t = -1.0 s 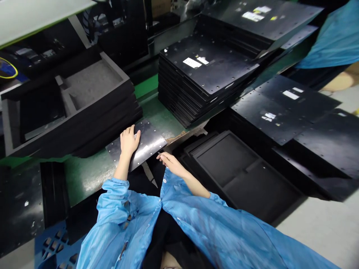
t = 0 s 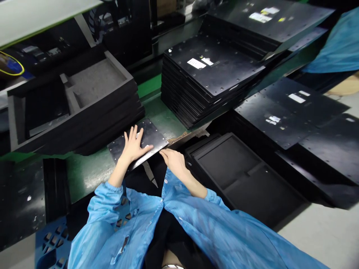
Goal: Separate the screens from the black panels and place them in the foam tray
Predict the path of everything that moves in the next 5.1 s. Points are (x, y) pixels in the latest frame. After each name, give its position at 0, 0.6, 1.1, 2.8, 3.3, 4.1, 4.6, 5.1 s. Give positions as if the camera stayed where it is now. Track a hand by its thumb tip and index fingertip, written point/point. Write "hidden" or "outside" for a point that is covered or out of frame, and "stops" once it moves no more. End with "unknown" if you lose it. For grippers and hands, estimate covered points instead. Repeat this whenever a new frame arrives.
black panel with several white stickers: (139, 144) (135, 141) (128, 140) (138, 147) stops
silver-backed screen with black cable: hidden hidden hidden (78, 101) (49, 110) (47, 111) stops
left hand: (150, 147)/(142, 130) (141, 149)/(142, 139) (133, 144)/(134, 137) (120, 165)/(115, 157) (120, 166)/(115, 157) (125, 162)/(111, 155) stops
right hand: (161, 152)/(160, 155) (155, 153)/(156, 152) (140, 148)/(137, 148) (60, 89)/(74, 85) (27, 103)/(32, 96) (220, 105)/(227, 88) (205, 100)/(215, 77) (293, 21)/outside

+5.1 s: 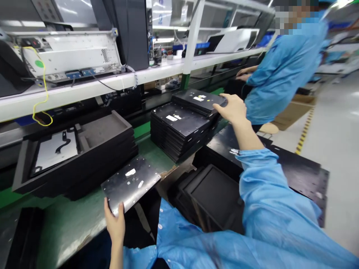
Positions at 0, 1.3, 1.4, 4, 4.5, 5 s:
black panel with several white stickers: (131, 183) (128, 180) (129, 181) (175, 191) (190, 123) (189, 118)
left hand: (120, 202)/(106, 197) (122, 202)/(107, 196) (123, 202)/(108, 195) (151, 188)/(151, 183) (160, 126)/(158, 137) (168, 160)/(167, 161)
right hand: (214, 105)/(221, 95) (212, 222)/(216, 215) (214, 222)/(215, 217) (207, 200)/(205, 191) (217, 127)/(223, 135) (215, 121)/(215, 133)

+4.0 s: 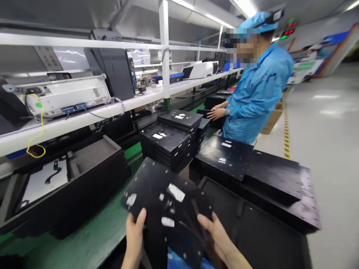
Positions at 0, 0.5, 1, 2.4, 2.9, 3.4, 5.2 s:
black panel with several white stickers: (168, 209) (172, 139) (171, 134) (167, 128) stops
black panel with one small sticker: outside outside outside outside outside outside (111, 241)
left hand: (142, 209)/(143, 204) (144, 146)/(145, 155) (157, 177)/(157, 178) (158, 157)/(158, 153) (155, 160)/(148, 160) (151, 205)/(151, 195) unknown
right hand: (197, 214)/(196, 205) (193, 140)/(200, 147) (191, 136)/(195, 146) (199, 182)/(197, 187) (175, 178)/(174, 183) (177, 225)/(180, 229) (119, 256)/(122, 252)

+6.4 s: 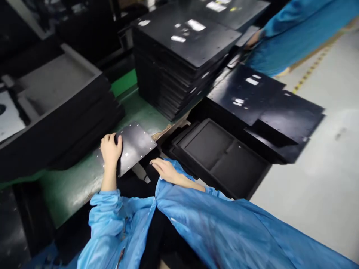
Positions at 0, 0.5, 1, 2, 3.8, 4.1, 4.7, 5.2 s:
black panel with one small sticker: (129, 148) (128, 148) (127, 146) (117, 146) (121, 147) (120, 148) (120, 147) (123, 153)
left hand: (120, 137)/(115, 133) (119, 137)/(115, 134) (119, 139)/(115, 134) (117, 137)/(113, 129) (134, 156)/(130, 144) (134, 157)/(130, 144) (126, 129)/(117, 126) (127, 132)/(120, 128)
right hand: (153, 164)/(148, 163) (152, 154)/(149, 157) (150, 152)/(148, 156) (149, 148)/(149, 152) (148, 149)/(147, 152) (148, 149)/(147, 151) (147, 146)/(145, 150) (152, 148)/(148, 152)

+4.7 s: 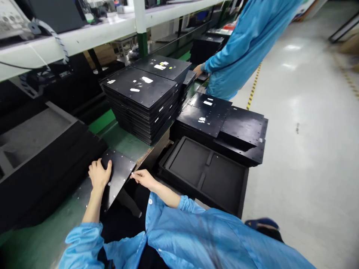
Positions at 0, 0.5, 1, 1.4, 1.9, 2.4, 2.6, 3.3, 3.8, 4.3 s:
black panel with one small sticker: (107, 181) (110, 185) (111, 183) (108, 184) (101, 188) (89, 177) (85, 175) (90, 182) (101, 183) (102, 181)
thin glossy dark screen: hidden hidden hidden hidden hidden (110, 187) (110, 186) (119, 181) (170, 162) (171, 148)
left hand: (110, 161)/(102, 159) (111, 164)/(104, 160) (112, 164)/(106, 160) (126, 183)/(117, 166) (112, 184)/(117, 171) (91, 173)/(94, 162) (90, 172)/(94, 162) (91, 182)/(94, 173) (107, 188)/(112, 176) (111, 188)/(115, 176)
right hand: (131, 175)/(130, 179) (135, 176)/(134, 181) (134, 178)/(134, 182) (134, 175)/(135, 182) (134, 176)/(134, 179) (119, 193)/(111, 180) (119, 193)/(111, 185) (127, 187)/(119, 187) (179, 166)/(178, 163) (177, 157)/(180, 156)

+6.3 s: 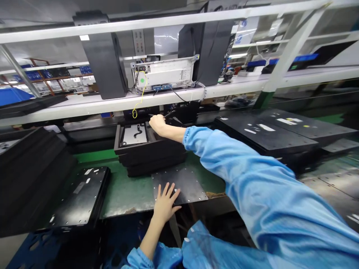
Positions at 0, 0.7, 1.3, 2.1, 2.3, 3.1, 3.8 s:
thin glossy dark screen: (170, 116) (167, 129) stops
black panel with grey and white labels: (80, 195) (80, 195) (85, 193) (93, 210) (102, 222) (178, 183) (177, 183)
left hand: (182, 208)/(181, 189) (178, 205)/(178, 189) (104, 201)/(89, 194) (105, 234)/(102, 220) (114, 251)/(113, 234) (168, 206)/(173, 196) (185, 169)/(178, 166)

